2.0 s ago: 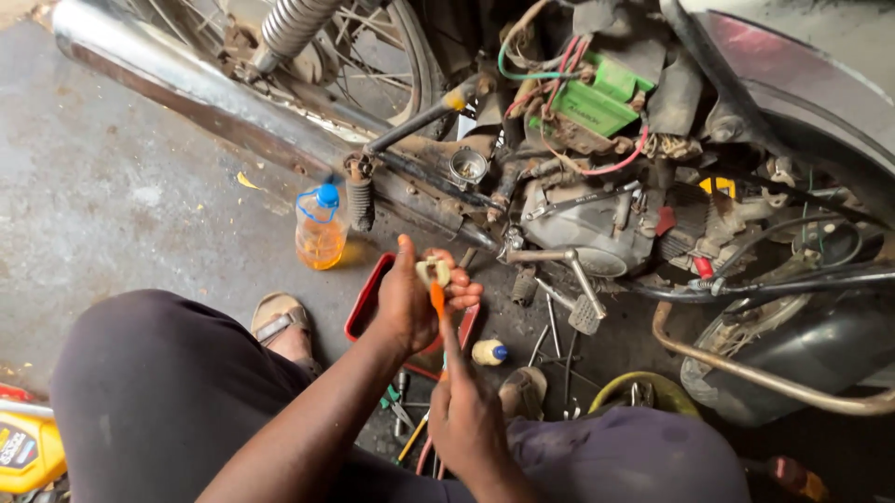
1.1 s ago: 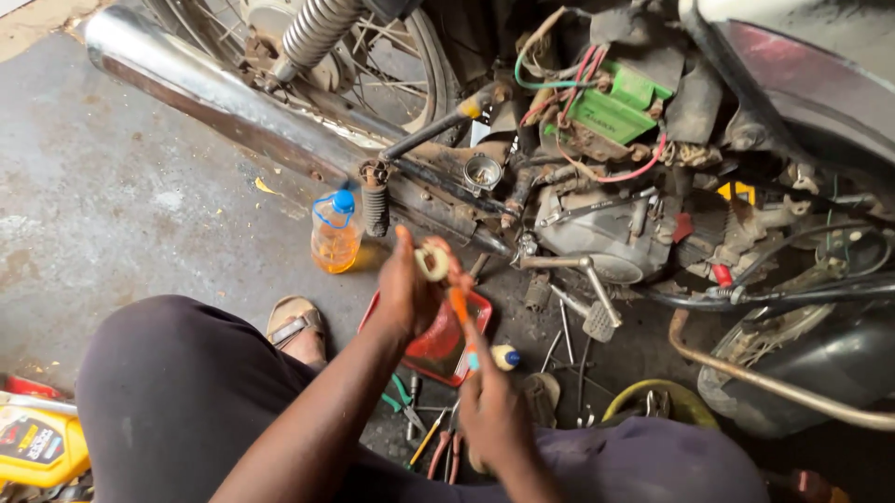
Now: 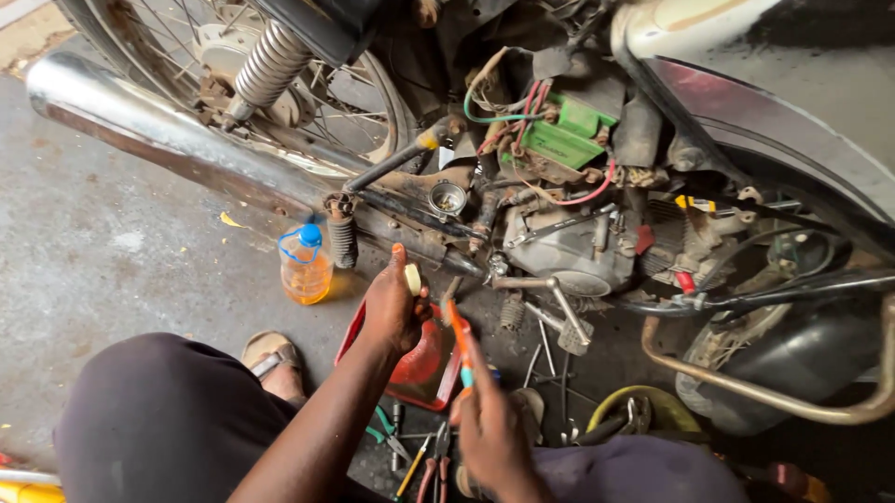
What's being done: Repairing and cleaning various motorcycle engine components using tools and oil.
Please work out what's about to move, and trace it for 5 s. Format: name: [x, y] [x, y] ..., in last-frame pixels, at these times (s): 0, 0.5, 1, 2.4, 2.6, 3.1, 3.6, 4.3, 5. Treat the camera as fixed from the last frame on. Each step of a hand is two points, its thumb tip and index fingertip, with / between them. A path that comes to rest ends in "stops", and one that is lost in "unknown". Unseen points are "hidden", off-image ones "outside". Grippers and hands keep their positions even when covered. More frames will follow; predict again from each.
cream plastic carburetor float: [413, 279] [443, 299] [445, 282] [433, 281] [434, 289] [437, 285] hidden hidden [446, 298]
orange and teal toothbrush: [464, 363] [452, 332] [462, 354] [458, 344] [428, 365] [443, 356] [445, 349] [445, 367] [446, 355]
left hand: [396, 246]/[415, 276] [429, 269]/[445, 297] [429, 262]/[441, 270] [425, 269]/[443, 245] [427, 274]/[445, 272] [424, 286]/[437, 249] [423, 265]/[443, 258] [413, 260]/[435, 292] [404, 259]/[453, 303]
right hand: [469, 392]/[473, 335] [453, 362]/[461, 306] [460, 384]/[474, 330] [455, 371]/[467, 316] [429, 392]/[433, 336] [445, 388]/[444, 329] [448, 382]/[450, 332] [449, 392]/[446, 338] [449, 383]/[449, 325]

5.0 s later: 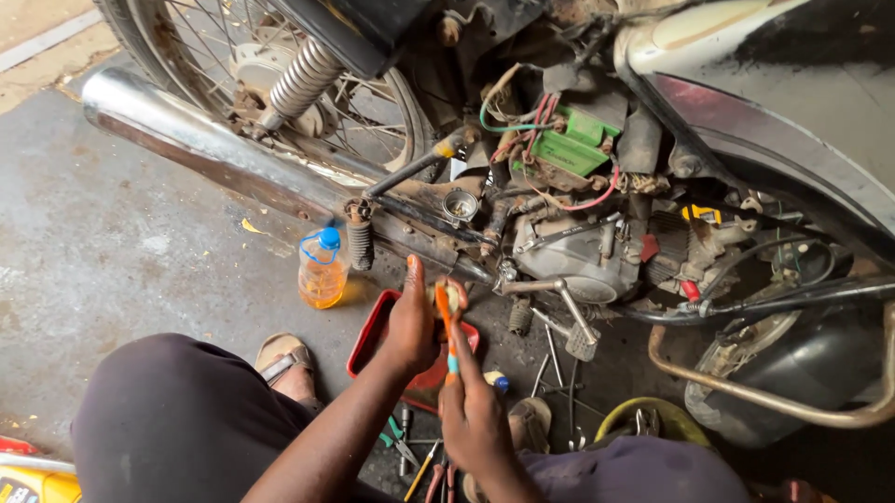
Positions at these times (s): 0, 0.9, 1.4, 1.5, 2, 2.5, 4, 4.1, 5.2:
cream plastic carburetor float: [452, 298] [443, 288] [430, 285] [427, 284] [445, 297] [448, 301] [433, 278] [436, 277] hidden
orange and teal toothbrush: [452, 352] [456, 360] [466, 353] [460, 360] [456, 332] [464, 332] [463, 351] [458, 362] [457, 319]
left hand: [412, 260]/[458, 303] [431, 259]/[446, 274] [449, 262]/[447, 285] [442, 261]/[445, 274] [417, 263]/[455, 279] [417, 264]/[459, 279] [447, 278]/[448, 257] [444, 275]/[454, 265] [426, 274]/[462, 276]
right hand: [455, 380]/[455, 323] [458, 392]/[464, 338] [468, 382]/[476, 328] [465, 390]/[467, 335] [457, 360]/[464, 312] [468, 354]/[475, 305] [465, 385]/[469, 332] [459, 392]/[464, 338] [454, 372]/[464, 315]

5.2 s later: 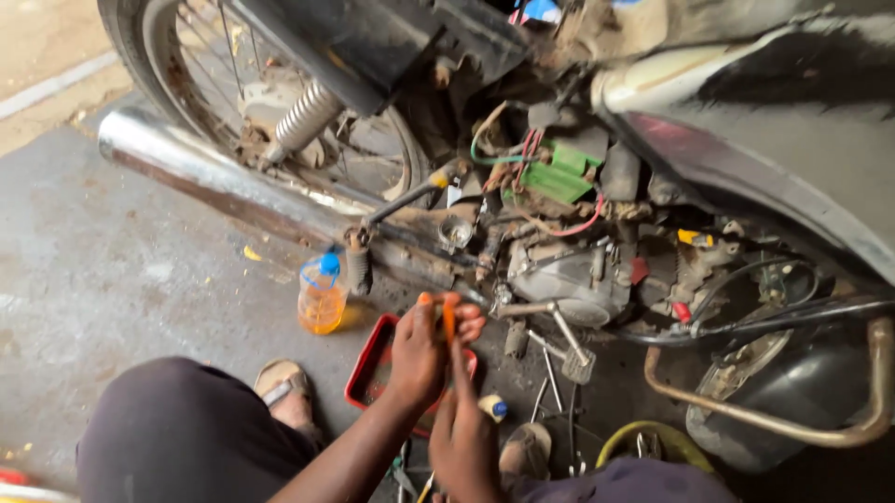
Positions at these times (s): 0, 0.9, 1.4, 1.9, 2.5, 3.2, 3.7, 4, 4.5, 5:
cream plastic carburetor float: hidden [454, 326] [429, 322] [431, 323] [431, 316] [431, 309] [427, 303] [427, 309] [421, 308] [431, 302]
orange and teal toothbrush: [452, 342] [531, 377] [503, 386] [509, 394] [500, 341] [564, 381] [528, 381] [537, 377] [543, 380] [525, 376]
left hand: [421, 299]/[456, 300] [436, 313]/[465, 289] [413, 294]/[432, 294] [421, 295]/[436, 297] [421, 294]/[456, 304] [406, 280]/[446, 286] [418, 276]/[443, 276] [421, 284]/[443, 277] [407, 280]/[432, 290] [447, 296]/[447, 284]
right hand: [449, 395]/[459, 339] [463, 405]/[468, 348] [446, 419]/[435, 369] [441, 444]/[429, 384] [447, 395]/[460, 340] [449, 412]/[459, 357] [450, 412]/[446, 358] [451, 420]/[446, 362] [470, 405]/[471, 344] [476, 401]/[486, 345]

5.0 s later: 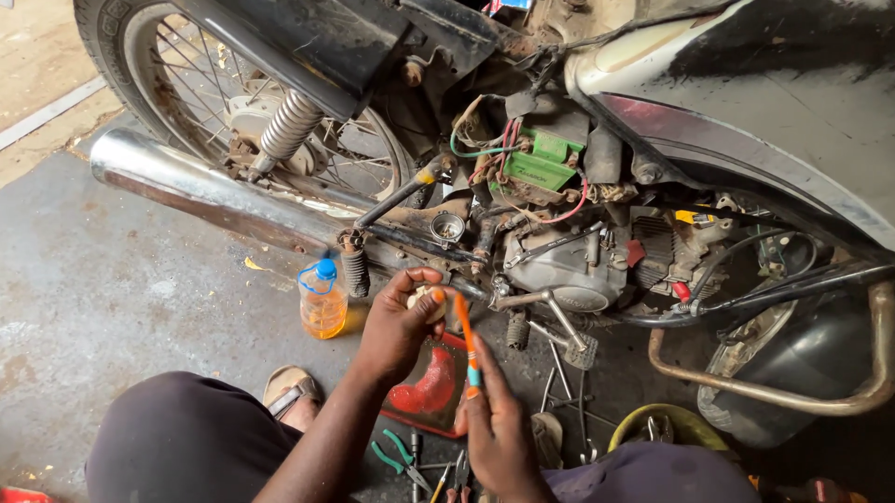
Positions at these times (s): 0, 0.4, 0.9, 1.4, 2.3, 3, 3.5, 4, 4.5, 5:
cream plastic carburetor float: [422, 298] [418, 309] [429, 318] [424, 320] [417, 298] [452, 300] [434, 301] [481, 325] [492, 327] [482, 317]
orange and teal toothbrush: [471, 363] [351, 398] [320, 382] [344, 381] [432, 399] [419, 381] stops
cream squeeze bottle: [496, 401] [496, 401] [496, 401] [496, 401] [496, 401] [523, 356] [541, 325] [594, 318] [581, 316] [595, 318]
blue nozzle cap: [508, 400] [508, 400] [508, 400] [508, 400] [508, 400] [516, 391] [522, 385] [519, 317] [510, 316] [522, 318]
left hand: [437, 290]/[438, 279] [375, 274]/[429, 291] [385, 284]/[436, 281] [382, 282]/[435, 283] [424, 308]/[430, 290] [455, 298]/[463, 288] [425, 293]/[436, 286] [473, 325]/[485, 318] [479, 328]/[489, 321] [476, 318]/[483, 311]
right hand: [471, 394]/[480, 338] [447, 425]/[442, 368] [442, 404]/[442, 344] [430, 404]/[427, 355] [438, 410]/[437, 405] unknown

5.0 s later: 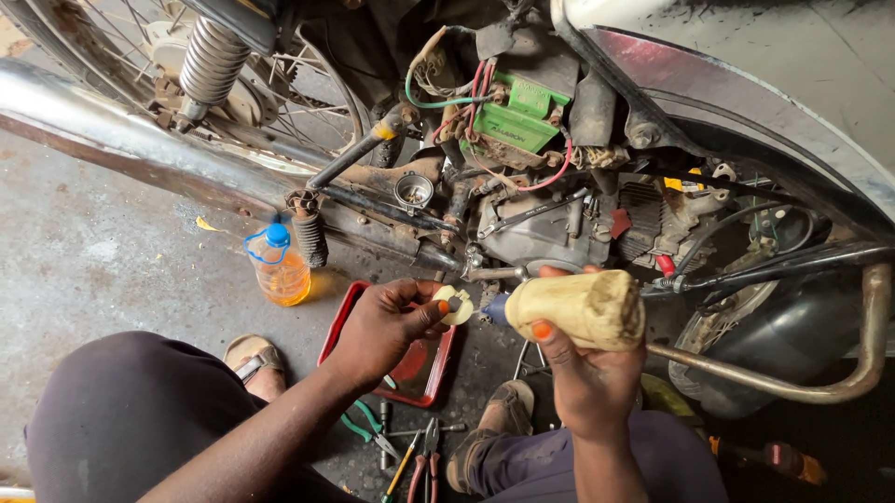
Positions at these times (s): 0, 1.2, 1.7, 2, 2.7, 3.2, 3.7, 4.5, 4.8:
cream plastic carburetor float: [452, 305] [462, 308] [459, 306] [457, 310] [462, 320] [474, 301] [442, 277] [409, 188] [416, 187]
cream squeeze bottle: [576, 310] [583, 323] [573, 318] [574, 315] [568, 307] [665, 288] [713, 292] [669, 300] [586, 305]
blue nozzle cap: [495, 309] [496, 317] [491, 318] [493, 311] [488, 306] [576, 291] [618, 294] [585, 318] [528, 353]
left hand: [445, 307]/[453, 297] [445, 310]/[462, 285] [447, 311]/[458, 285] [440, 306]/[451, 289] [443, 315]/[458, 301] [468, 311]/[464, 284] [415, 283]/[413, 272] [403, 181]/[389, 183] [404, 179]/[394, 179]
right hand: [545, 329]/[582, 272] [561, 344]/[607, 278] [540, 339]/[584, 276] [536, 337]/[583, 271] [541, 320]/[582, 270] [663, 299]/[665, 259] [717, 307]/[712, 261] [679, 314]/[665, 269] [598, 322]/[580, 278]

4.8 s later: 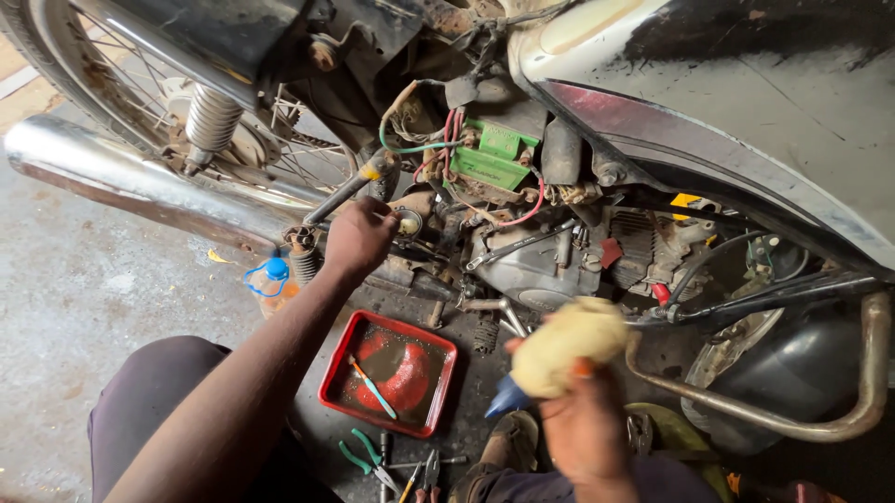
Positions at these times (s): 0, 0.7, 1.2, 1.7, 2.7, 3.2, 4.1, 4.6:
cream plastic carburetor float: [408, 222] [377, 249] stops
cream squeeze bottle: [569, 347] [398, 372] [385, 374] [382, 378] [369, 348] [356, 345] [238, 324] [246, 320]
blue nozzle cap: [509, 395] [437, 363] [418, 373] [409, 382] [407, 347] [412, 345] hidden hidden
left hand: [395, 216]/[387, 215] [391, 410]/[385, 351] [388, 410]/[384, 360] [382, 414]/[388, 363] [366, 382]/[371, 335] [355, 379]/[357, 331] [256, 351]/[251, 310] [269, 324]/[269, 309]
right hand: [576, 367]/[564, 318] [420, 364]/[448, 367] [410, 393]/[411, 346] [405, 400]/[402, 363] [391, 362]/[396, 332] [400, 359]/[402, 333] [347, 381]/[355, 383] [284, 308]/[289, 302]

